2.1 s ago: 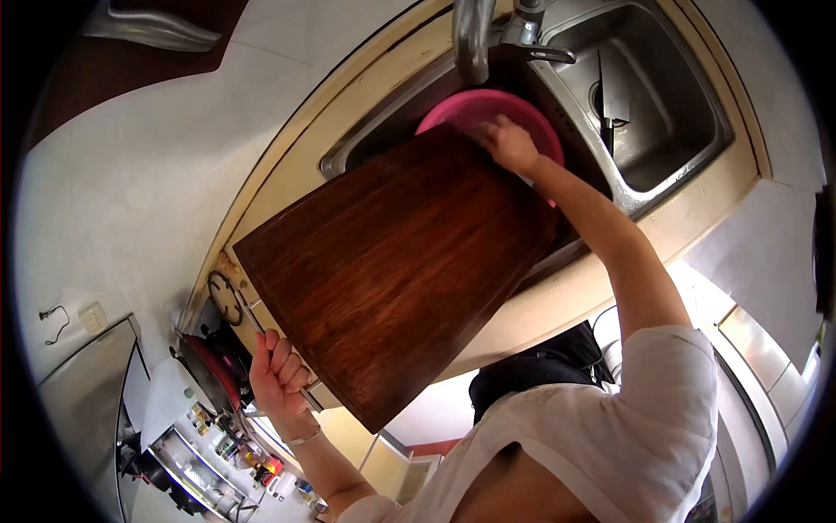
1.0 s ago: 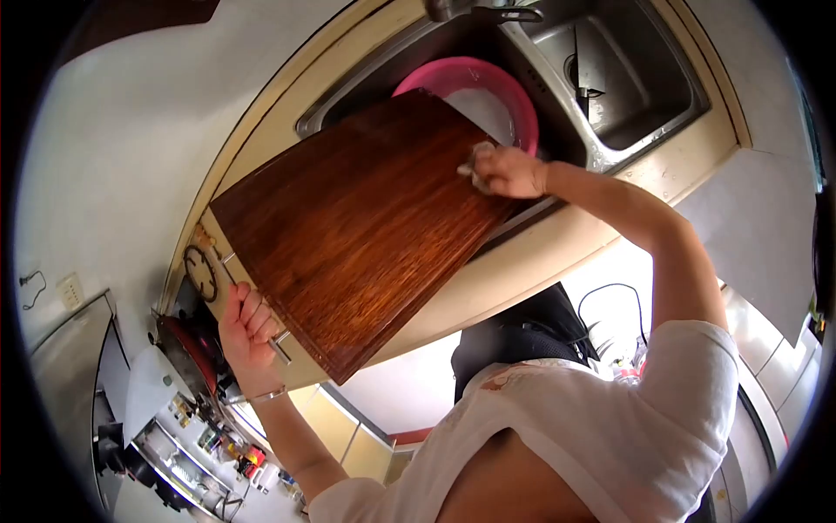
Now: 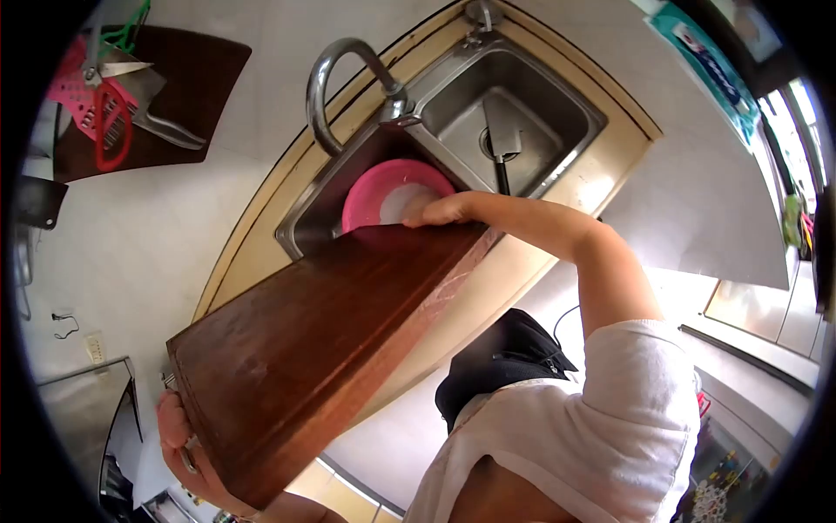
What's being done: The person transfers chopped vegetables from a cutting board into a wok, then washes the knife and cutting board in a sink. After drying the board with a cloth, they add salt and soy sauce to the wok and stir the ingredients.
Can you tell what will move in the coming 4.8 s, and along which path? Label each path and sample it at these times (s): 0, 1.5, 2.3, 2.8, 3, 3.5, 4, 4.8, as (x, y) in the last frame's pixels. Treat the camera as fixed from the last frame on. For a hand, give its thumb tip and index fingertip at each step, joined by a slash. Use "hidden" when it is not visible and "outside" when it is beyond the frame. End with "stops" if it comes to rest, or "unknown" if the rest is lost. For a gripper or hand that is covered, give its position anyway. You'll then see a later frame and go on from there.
dark wooden cutting board: (320, 340) (632, 89) (599, 124) (586, 106) (588, 102) (576, 98) (549, 108) (549, 108)
left hand: (168, 435)/(159, 404) (634, 35)/(678, 80) (670, 57)/(670, 40) (636, 60)/(623, 48) (633, 50)/(623, 40) (663, 47)/(667, 42) (416, 225)/(402, 215) (383, 210)/(408, 204)
right hand: (402, 222)/(406, 215) (676, 74)/(638, 60) (646, 79)/(621, 69) (638, 64)/(616, 57) (637, 60)/(616, 53) (639, 62)/(618, 57) (562, 243)/(560, 244) (412, 185)/(404, 188)

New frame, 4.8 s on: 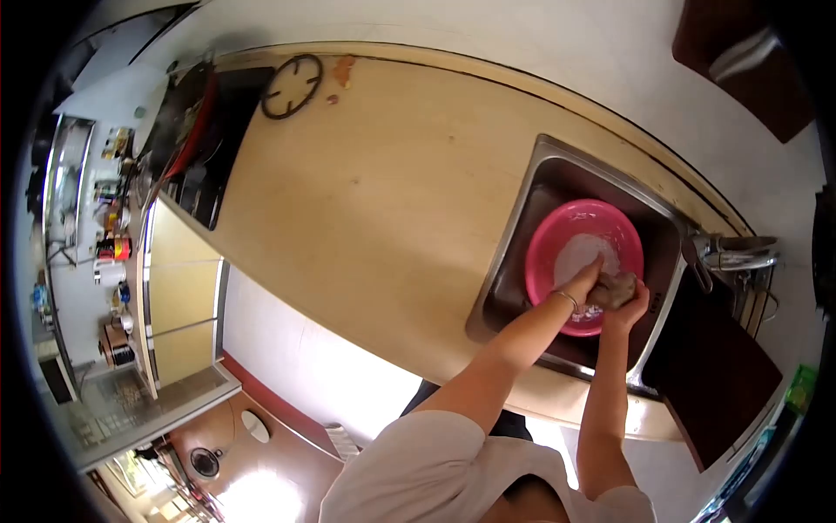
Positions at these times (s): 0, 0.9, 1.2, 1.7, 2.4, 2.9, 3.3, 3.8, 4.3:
beige dishcloth: (614, 289) (595, 297) (598, 288) (610, 279) (518, 344) (474, 321) (277, 265) (272, 204) (272, 204)
wooden spatula: hidden hidden hidden hidden hidden (163, 181) (163, 181) (163, 181) (144, 171)
left hand: (601, 255)/(610, 276) (593, 273)/(612, 280) (593, 268)/(609, 269) (596, 257)/(600, 261) (492, 338)/(498, 332) (297, 292)/(312, 284) (233, 237)/(256, 236) (222, 238)/(216, 221) (130, 203)/(128, 199)
right hand: (637, 282)/(630, 273) (596, 293)/(594, 281) (602, 271)/(596, 278) (620, 253)/(615, 263) (488, 361)/(505, 344) (458, 325)/(466, 323) (236, 256)/(239, 256) (172, 208)/(174, 173) (139, 192)/(141, 170)

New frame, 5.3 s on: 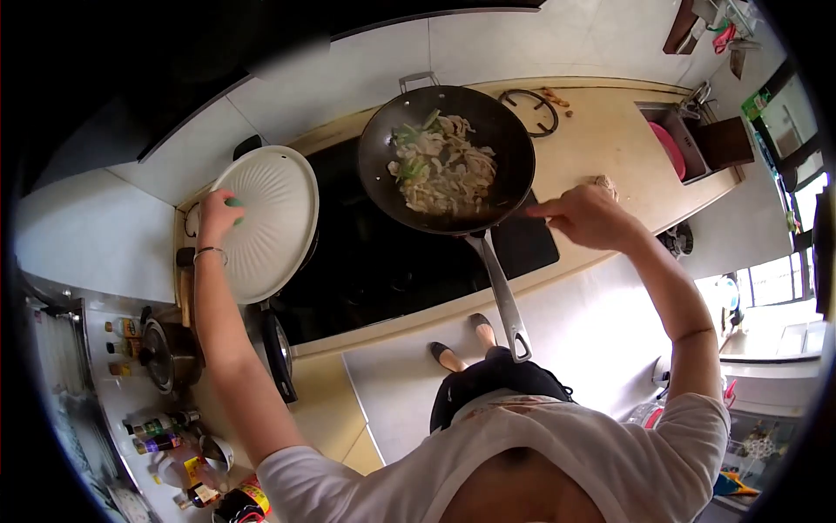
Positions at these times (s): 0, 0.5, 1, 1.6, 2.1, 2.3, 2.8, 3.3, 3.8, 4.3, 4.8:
wooden spatula: (512, 213) (453, 160) (477, 180) hidden hidden hidden (496, 184) (495, 173) (500, 166) (495, 157) (482, 162)
white lid with green knob: (261, 222) (205, 234) (235, 408) outside outside outside (335, 502) (252, 430) (230, 404) stops
left hand: (238, 212)/(230, 197) (163, 237)/(155, 225) (212, 427)/(189, 416) outside outside outside (329, 512)/(314, 510) (241, 443)/(225, 440) (217, 412)/(204, 405) (215, 411)/(201, 403) (221, 416)/(210, 411)
right hand: (551, 218)/(528, 209) (479, 170)/(457, 155) (520, 176)/(499, 170) (515, 160)/(491, 151) (506, 153)/(489, 144) (501, 151)/(485, 146) (519, 185)/(503, 171) (521, 177)/(497, 166) (520, 176)/(500, 164) (525, 167)/(512, 156) (517, 174)/(498, 162)

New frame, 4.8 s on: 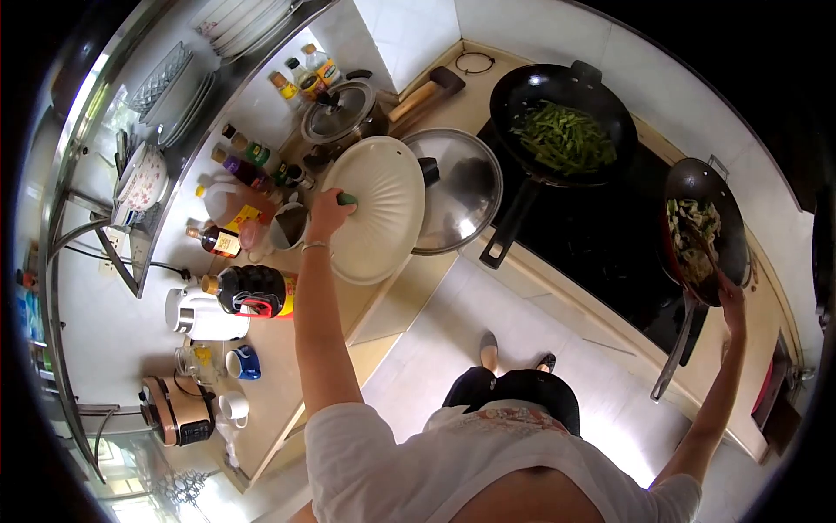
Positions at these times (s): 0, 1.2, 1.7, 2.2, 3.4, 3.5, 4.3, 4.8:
wooden spatula: (713, 261) (712, 256) (727, 314) (729, 248) (735, 319) (724, 299) (729, 294) (721, 272)
white lid with green knob: (372, 209) (364, 232) (363, 218) stops
left hand: (353, 208)/(343, 195) (345, 227)/(336, 212) (354, 216)/(337, 200) (534, 317)/(532, 306) (677, 358)/(678, 360) stops
right hand: (722, 291)/(719, 272) (722, 287)/(720, 270) (740, 332)/(737, 318) (732, 272)/(731, 250) (746, 330)/(741, 318) (733, 317)/(728, 306) (743, 317)/(737, 310) (731, 304)/(728, 288)

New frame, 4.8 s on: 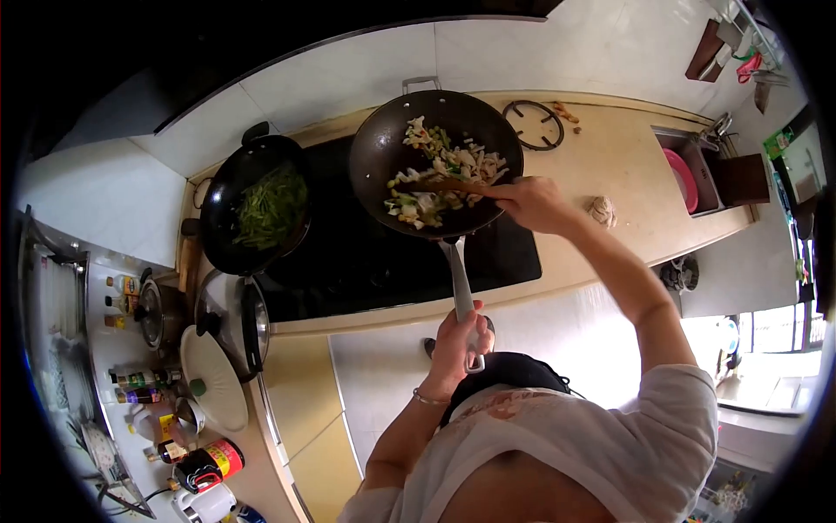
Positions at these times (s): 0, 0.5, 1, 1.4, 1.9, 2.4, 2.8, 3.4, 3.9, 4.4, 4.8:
wooden spatula: (460, 187) (464, 140) (528, 183) (540, 128) (476, 118) (450, 182) (502, 191) (512, 193) (517, 193) stops
left hand: (472, 311)/(482, 306) (471, 311)/(482, 306) (471, 311)/(483, 307) (471, 311)/(482, 307) (471, 313)/(480, 308) (471, 313)/(480, 307) (468, 311)/(482, 305) (391, 273)/(388, 271) (397, 275)/(381, 266) (278, 451)/(275, 447) (225, 491)/(219, 485)
right hand: (505, 201)/(488, 190) (485, 151)/(472, 145) (560, 175)/(545, 175) (554, 116)/(562, 125) (511, 114)/(498, 109) (499, 175)/(478, 174) (536, 207)/(526, 198) (536, 205)/(522, 184) (387, 332)/(358, 320) (195, 419)/(184, 413) (181, 443)/(166, 430)

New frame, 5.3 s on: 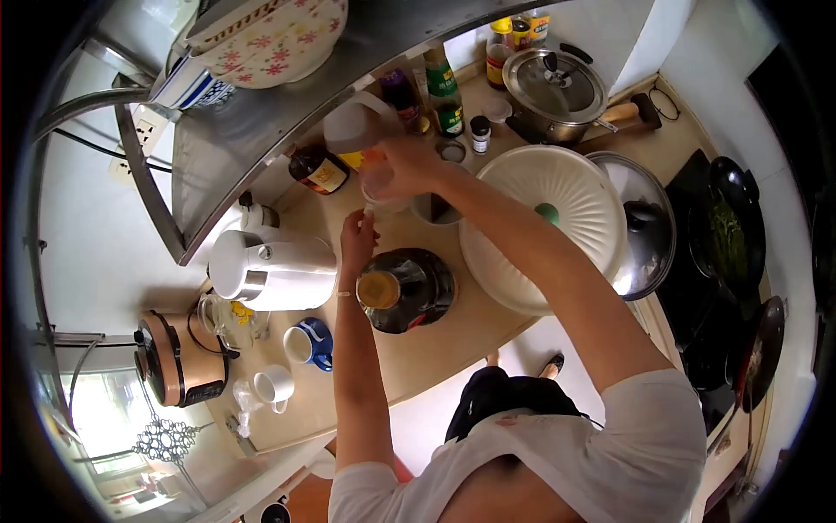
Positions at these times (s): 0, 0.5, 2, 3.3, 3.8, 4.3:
clear salt container with handle: (383, 190) (378, 184) (652, 447) (733, 440) (738, 420) (736, 414)
small pink container lid: (379, 177) (512, 271) (478, 335) stops
small white plastic spoon: hidden (374, 179) (615, 382) (689, 402) (770, 391) (774, 379)
left hand: (370, 213)/(368, 214) (362, 203)/(368, 215) (601, 470)/(599, 466) (710, 455)/(708, 453) (718, 432)/(713, 431) (716, 428)/(712, 428)
right hand: (378, 191)/(381, 150) (516, 305)/(525, 262) (655, 460)/(664, 455) (725, 454)/(728, 450) (770, 417)/(769, 412) (772, 391)/(773, 388)

